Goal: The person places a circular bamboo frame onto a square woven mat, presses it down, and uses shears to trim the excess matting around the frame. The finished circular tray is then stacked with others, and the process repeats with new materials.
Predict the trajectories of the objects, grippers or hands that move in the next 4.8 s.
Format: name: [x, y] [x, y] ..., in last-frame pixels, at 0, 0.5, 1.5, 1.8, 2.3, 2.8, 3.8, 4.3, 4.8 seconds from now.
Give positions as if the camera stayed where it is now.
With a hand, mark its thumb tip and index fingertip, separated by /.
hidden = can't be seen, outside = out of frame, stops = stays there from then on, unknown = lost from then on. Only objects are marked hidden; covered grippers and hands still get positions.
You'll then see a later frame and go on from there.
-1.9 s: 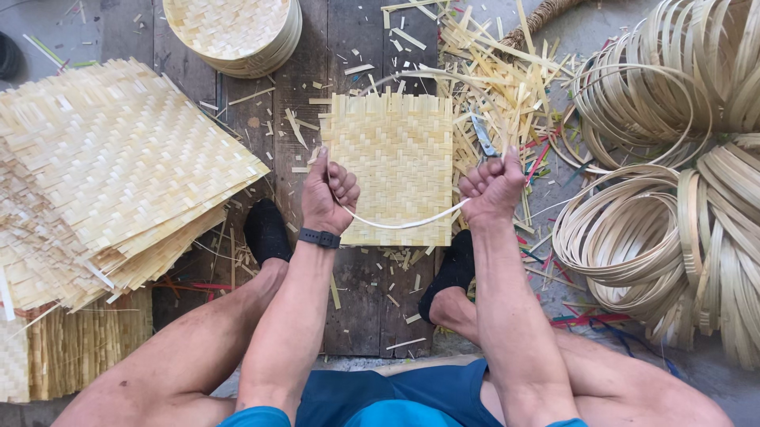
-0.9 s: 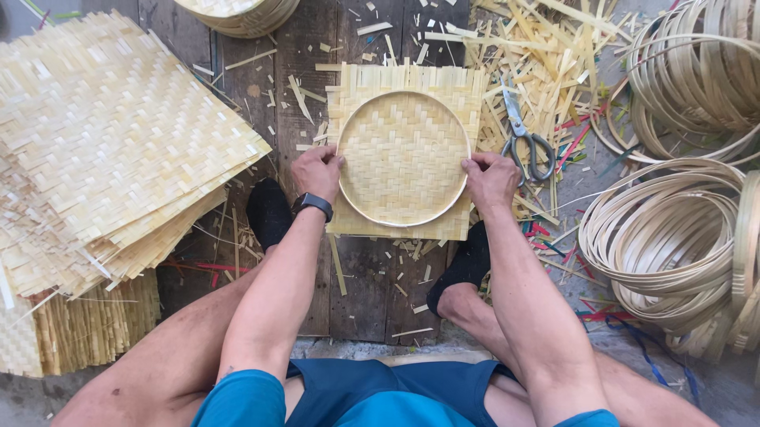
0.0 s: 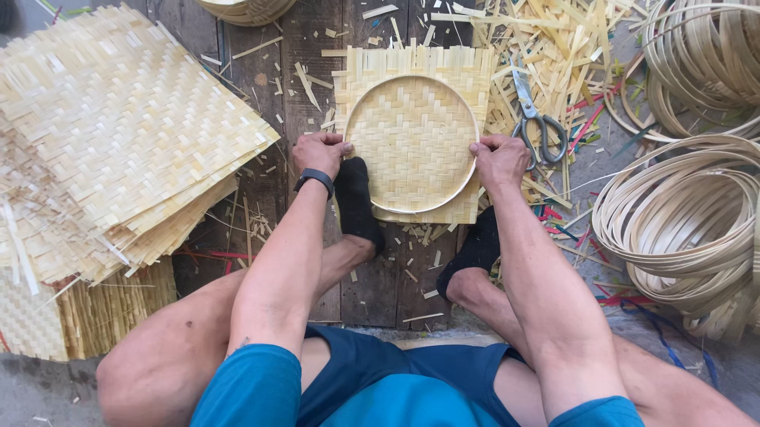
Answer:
round bamboo hoop: [411, 144] [411, 144] [421, 134] [421, 131] [411, 135] [411, 138] [414, 146] stops
woven bamboo mat: [411, 139] [411, 139] [422, 123] [421, 131] [411, 134] [411, 137] [414, 146] [412, 148] [412, 153]
left hand: [347, 147]/[338, 139] [347, 147]/[339, 140] [409, 70]/[406, 69] [406, 62]/[403, 70] [409, 66]/[403, 79] [409, 70]/[401, 82] [408, 76]/[397, 86] [408, 77]/[394, 90] [359, 120]/[350, 116]
right hand: [475, 146]/[482, 138] [476, 146]/[483, 140] [388, 189]/[388, 150] [425, 68]/[426, 63] [443, 75]/[444, 67] [460, 88]/[473, 92] [451, 72]/[450, 99] [457, 83]/[457, 112] [362, 100]/[385, 98]

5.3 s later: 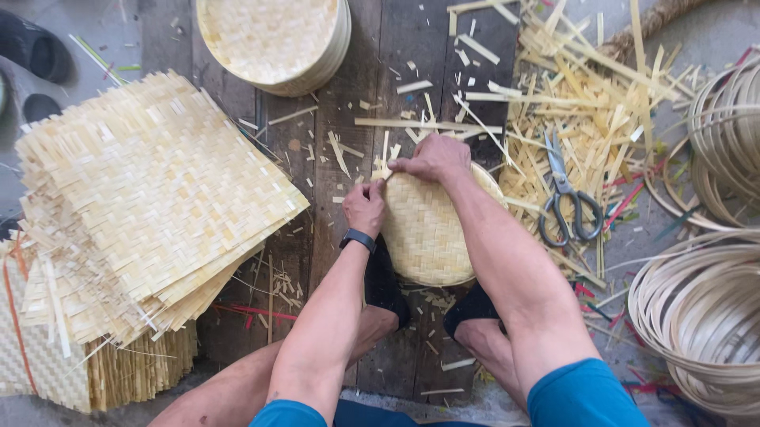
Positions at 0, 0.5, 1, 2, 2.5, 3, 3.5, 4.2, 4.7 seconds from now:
round bamboo hoop: [441, 223] [442, 223] [431, 221] [468, 239] [451, 231] [460, 235] [453, 226] [451, 225] [446, 235]
woven bamboo mat: [435, 225] [434, 229] [431, 221] [456, 168] [437, 159] [444, 164] [465, 156] [471, 155] [436, 173]
round wooden mold with block handle: hidden hidden hidden [466, 236] [448, 229] [457, 234] [453, 225] [451, 224] [446, 234]
large metal shears: [563, 189] [563, 189] [563, 189] [563, 189] [563, 189] [563, 189] [565, 192] [518, 225] [497, 236]
left hand: [380, 180]/[374, 190] [372, 197]/[371, 207] [368, 192]/[371, 197] [434, 288]/[436, 283] [373, 242]/[370, 229] [414, 230]/[397, 211] [465, 264]/[455, 192] [450, 269]/[471, 201] [470, 262]/[446, 199]
right hand: [392, 165]/[419, 156] [370, 197]/[385, 186] [412, 157]/[419, 144] [488, 280]/[505, 213] [428, 264]/[447, 187] [436, 260]/[455, 197] [561, 238]/[581, 219] [509, 252]/[515, 258] [487, 257]/[498, 268]

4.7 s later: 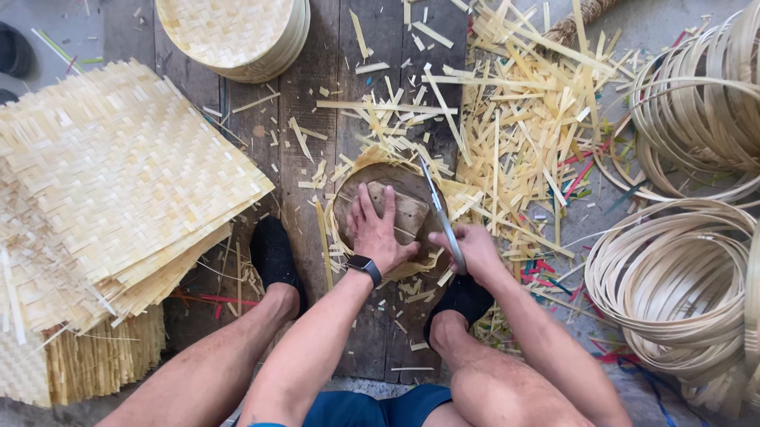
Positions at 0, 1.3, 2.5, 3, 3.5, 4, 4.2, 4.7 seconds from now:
woven bamboo mat: [378, 157] [434, 263] [391, 166] [345, 189] [326, 252] [311, 236] [308, 220] [323, 190]
large metal shears: [443, 217] [456, 193] [451, 188] [449, 191] [444, 181] [447, 190] [452, 189] [452, 185]
left hand: [416, 243]/[387, 181] [419, 240]/[391, 181] [430, 226]/[382, 181] [428, 236]/[393, 182] [414, 256]/[407, 192] [406, 262]/[406, 192] [411, 248]/[365, 186] [394, 261]/[392, 186]
right hand: [429, 235]/[442, 246] [477, 201]/[487, 198] [462, 209]/[483, 192] [455, 208]/[479, 194] [469, 195]/[480, 188] [466, 196]/[479, 192] [465, 201]/[486, 190] [462, 199]/[486, 190]

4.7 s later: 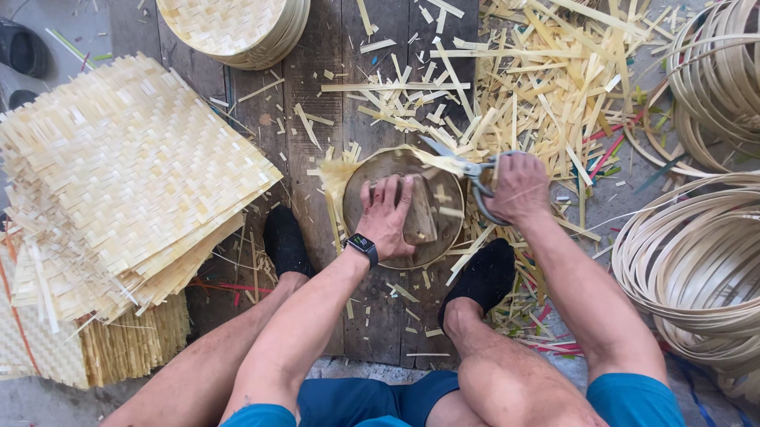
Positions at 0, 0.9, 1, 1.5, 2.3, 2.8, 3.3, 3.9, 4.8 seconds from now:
woven bamboo mat: [336, 180] [385, 142] [386, 142] [407, 143] [447, 156] hidden hidden hidden hidden
large metal shears: [473, 170] [470, 179] [470, 180] [464, 176] [471, 180] [466, 176] [513, 153] [563, 159] [563, 159]
left hand: [411, 251]/[406, 174] [421, 244]/[389, 174] [422, 243]/[389, 174] [418, 256]/[404, 178] [438, 231]/[389, 177] [426, 252]/[413, 184] [409, 263]/[421, 193] [425, 167]/[417, 142] [379, 169]/[373, 170]
right hand: [483, 184]/[509, 174] [485, 198]/[510, 177] [482, 205]/[507, 180] [501, 188]/[504, 176] [489, 186]/[513, 173] [492, 190]/[507, 175] [520, 166]/[533, 173] [469, 207]/[475, 200] [462, 221]/[478, 216]

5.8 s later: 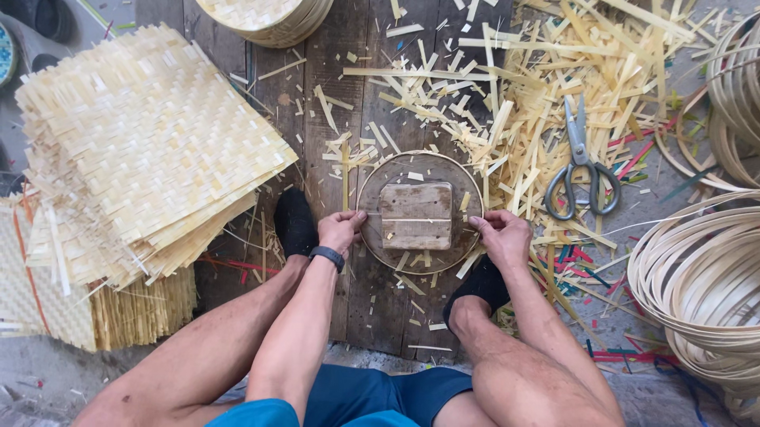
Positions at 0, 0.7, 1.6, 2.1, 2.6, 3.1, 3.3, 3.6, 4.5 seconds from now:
round bamboo hoop: [420, 213] [426, 185] [459, 151] [466, 126] [481, 148] [372, 135] [354, 139] [376, 174] [420, 179]
woven bamboo mat: hidden hidden [458, 147] [466, 118] [479, 143] [373, 135] [355, 139] [376, 175] [421, 176]
round wooden mold with block handle: [418, 215] [423, 184] [462, 169] [463, 147] [478, 164] [500, 205] [449, 184] [456, 200] [445, 191]
left hand: [365, 211]/[361, 213] [394, 228]/[398, 228] [433, 172]/[425, 146] [437, 137]/[431, 125] [436, 178]/[435, 146] [297, 121]/[313, 127] [263, 110]/[287, 129] [295, 136]/[312, 144] [462, 227]/[447, 192]
right hand: [474, 219]/[485, 217] [469, 221]/[469, 225] [418, 204]/[510, 137] [419, 185]/[503, 127] [447, 200]/[522, 138] [545, 234]/[531, 180] [498, 196]/[481, 179] [500, 204]/[490, 195] [488, 218]/[483, 221]

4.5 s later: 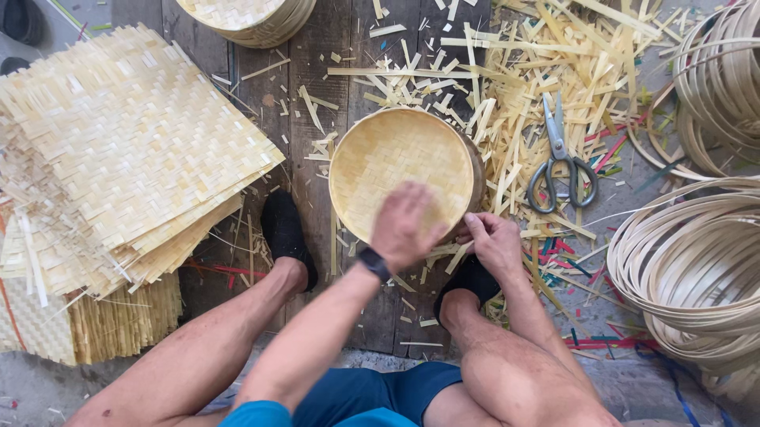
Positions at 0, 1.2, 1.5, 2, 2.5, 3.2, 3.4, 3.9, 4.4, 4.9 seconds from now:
round bamboo hoop: [401, 178] outside outside outside stops
woven bamboo mat: [401, 174] outside outside outside stops
woven bamboo mat: [140, 136] [140, 136] [140, 136] [135, 139] [108, 128] [284, 91] [424, 178] [415, 169] [413, 158] [409, 160]
left hand: [443, 224]/[428, 190] [233, 13]/[247, 3] [241, 20]/[251, 10] [239, 204]/[203, 159] [148, 158]/[145, 158] [337, 215]/[348, 198] [434, 284]/[454, 259] [353, 183]/[346, 183] [360, 174]/[350, 175] [353, 160]/[319, 147]
right hand: [469, 216]/[464, 219] [476, 236]/[475, 232] [476, 234]/[475, 232] [476, 233]/[478, 231] [479, 238]/[482, 234] [500, 224]/[477, 217] [493, 209]/[489, 202] [476, 198]/[479, 191] [506, 179]/[512, 171] outside

